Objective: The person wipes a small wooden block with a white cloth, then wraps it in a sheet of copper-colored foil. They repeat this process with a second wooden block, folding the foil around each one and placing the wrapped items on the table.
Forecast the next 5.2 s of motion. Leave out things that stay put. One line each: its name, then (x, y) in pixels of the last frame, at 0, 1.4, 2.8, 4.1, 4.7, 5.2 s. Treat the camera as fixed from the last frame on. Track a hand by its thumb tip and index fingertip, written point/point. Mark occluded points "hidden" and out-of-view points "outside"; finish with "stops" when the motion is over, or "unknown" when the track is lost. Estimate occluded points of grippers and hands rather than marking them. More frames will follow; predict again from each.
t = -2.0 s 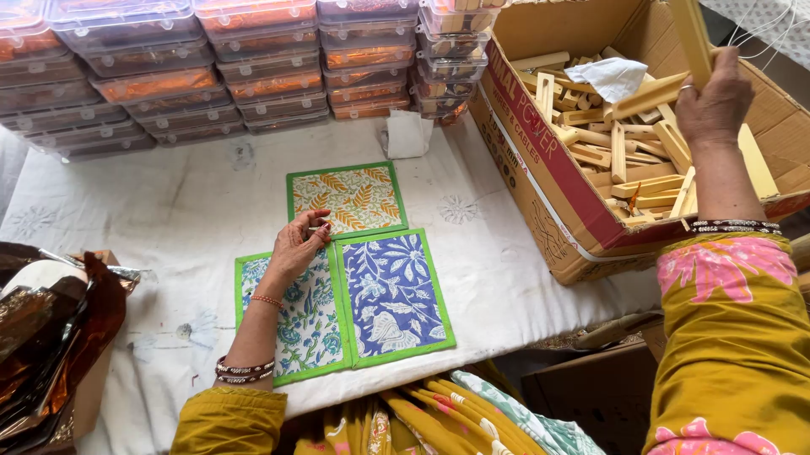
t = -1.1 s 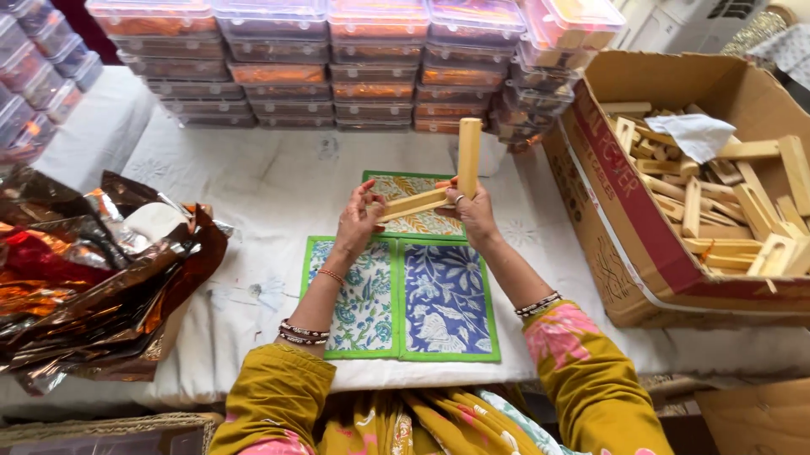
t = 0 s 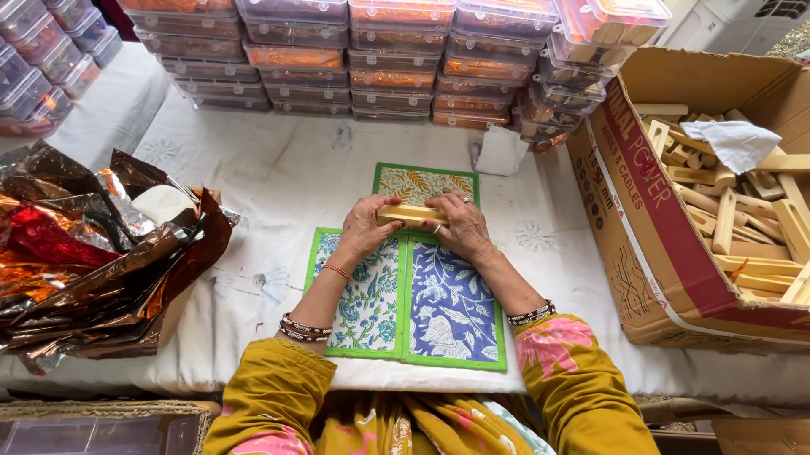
grooved wooden block: (411, 211) (392, 210) (416, 205) (415, 198) (402, 191) (411, 185)
grooved wooden block: (411, 219) (393, 220) (420, 218) (417, 222) (414, 221) (433, 201)
white wiping cloth: (501, 150) (404, 194) (444, 179) (462, 185) (461, 187) (403, 206)
left hand: (401, 226)/(398, 201) (402, 227)/(391, 209) (402, 223)/(396, 203) (394, 209)/(385, 210) (394, 239)/(385, 216) (403, 237)/(389, 217)
right hand: (418, 228)/(429, 206) (429, 203)/(422, 177) (461, 205)/(449, 187) (474, 205)/(464, 184) (470, 205)/(467, 190) (421, 229)/(402, 215)

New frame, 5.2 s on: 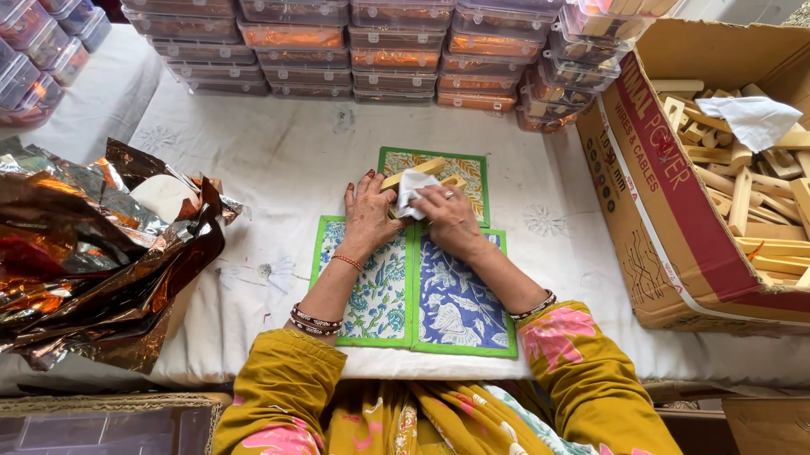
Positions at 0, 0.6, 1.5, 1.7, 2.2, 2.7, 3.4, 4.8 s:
grooved wooden block: (420, 169) (420, 172) (432, 182) (423, 188) (409, 174) (450, 192) (447, 190) (422, 186)
grooved wooden block: (445, 186) (447, 186) (412, 207) (426, 205) (432, 217) (432, 217) (424, 218) (437, 207)
white wiping cloth: (414, 191) (409, 192) (416, 193) (446, 173) (480, 159) (417, 195) (419, 194) (481, 159)
left hand: (413, 223)/(399, 202) (409, 207)/(403, 190) (410, 217)/(409, 197) (409, 219)/(404, 202) (390, 196)/(390, 175) (412, 217)/(407, 168) (422, 224)/(419, 206) (417, 225)/(408, 201)
right hand: (432, 214)/(412, 201) (432, 212)/(410, 194) (440, 211)/(420, 192) (472, 194)/(454, 173) (497, 180)/(496, 162) (438, 210)/(421, 196) (441, 212)/(430, 198) (498, 183)/(494, 158)

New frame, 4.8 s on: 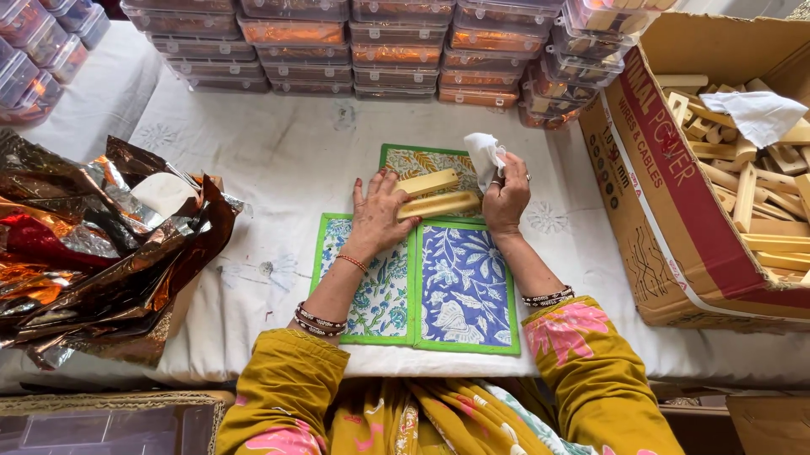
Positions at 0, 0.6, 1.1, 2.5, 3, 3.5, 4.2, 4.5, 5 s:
grooved wooden block: (424, 183) (419, 180) (415, 179) (423, 194) (449, 182) (439, 190) stops
grooved wooden block: (439, 205) (430, 196) (423, 210) (432, 210) (422, 210) (444, 203) stops
white wiping cloth: (483, 157) (458, 171) (430, 183) (446, 173) (412, 185) (471, 170) (467, 169) (472, 155) (469, 165)
left hand: (418, 222)/(410, 199) (417, 210)/(402, 201) (426, 226)/(409, 203) (413, 206)/(409, 191) (426, 226)/(413, 200) (427, 227)/(426, 193) (426, 219)/(426, 202) (426, 224)/(425, 202) (417, 219)/(425, 198)
right hand: (501, 180)/(496, 155) (467, 191)/(458, 177) (448, 202)/(432, 188) (461, 192)/(453, 179) (445, 193)/(428, 178) (490, 188)/(480, 169) (484, 187)/(480, 168) (490, 179)/(491, 155) (487, 179)/(479, 168)

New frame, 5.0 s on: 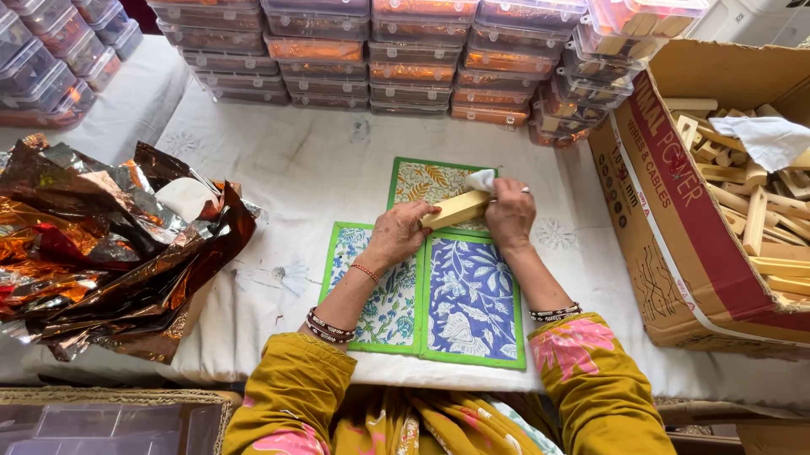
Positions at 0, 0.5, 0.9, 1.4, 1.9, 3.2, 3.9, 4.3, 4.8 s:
grooved wooden block: (454, 206) (460, 197) (440, 198) (437, 207) (436, 203) (424, 208) stops
grooved wooden block: (459, 216) (451, 212) (445, 209) (441, 217) (436, 213) (424, 219) stops
white wiping cloth: (481, 181) (431, 197) (487, 174) (465, 184) (528, 190) (514, 194) stops
left hand: (429, 232)/(437, 212) (421, 214)/(417, 208) (420, 220)/(410, 202) (430, 230)/(416, 212) (415, 220)/(415, 201) (416, 227)/(406, 186) (416, 228)/(413, 196) stops
right hand: (499, 194)/(491, 184) (447, 221)/(426, 203) (505, 198)/(493, 171) (464, 203)/(456, 194) (474, 195)/(472, 178) (453, 225)/(443, 203) (449, 227)/(443, 199) (450, 210)/(449, 194) (441, 225)/(442, 200)

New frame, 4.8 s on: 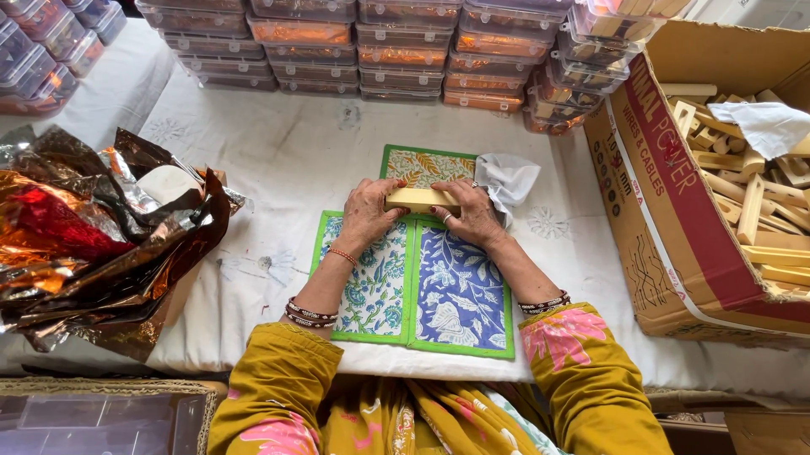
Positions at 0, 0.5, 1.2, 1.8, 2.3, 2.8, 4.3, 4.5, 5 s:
grooved wooden block: (420, 196) (426, 180) (423, 184) (417, 199) (419, 195) (422, 189) (410, 203) stops
grooved wooden block: (419, 207) (416, 205) (414, 201) (416, 209) (422, 206) (422, 197) (406, 218) stops
left hand: (404, 214)/(403, 186) (410, 222)/(398, 165) (387, 180)/(391, 187) (400, 191)/(399, 177) (405, 211)/(406, 171) (403, 205)/(409, 175) (120, 219)/(90, 210) (99, 204)/(68, 208) (178, 177)/(130, 173)
right hand: (434, 211)/(435, 187) (441, 198)/(444, 178) (441, 196)/(443, 177) (428, 215)/(430, 187) (441, 197)/(440, 173) (438, 206)/(433, 179) stops

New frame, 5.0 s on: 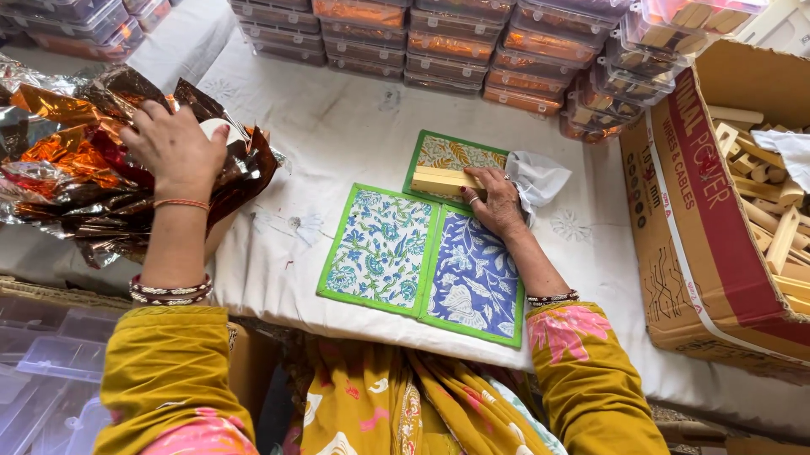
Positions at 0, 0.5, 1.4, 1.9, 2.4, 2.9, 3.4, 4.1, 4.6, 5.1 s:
copper foil sheet: (137, 95) (121, 81) (122, 83) (164, 97) (230, 123) (224, 133) (210, 142) (203, 152) (281, 162) (501, 147)
left hand: (223, 131)/(180, 121) (231, 129)/(187, 99) (185, 126)/(178, 135) (245, 144)/(237, 155) (279, 189)/(274, 186) (280, 188)/(275, 187) (232, 173)/(201, 144) (226, 187)/(193, 157) (215, 193)/(195, 180) (219, 167)/(192, 168)
right hand: (464, 189)/(467, 169) (464, 189)/(468, 170) (464, 189)/(467, 170) (464, 189)/(467, 169) (463, 189)/(467, 170) (347, 167)/(347, 140) (278, 188)/(272, 185) (249, 181)/(239, 169) (336, 166)/(331, 154) (541, 160)/(537, 153)

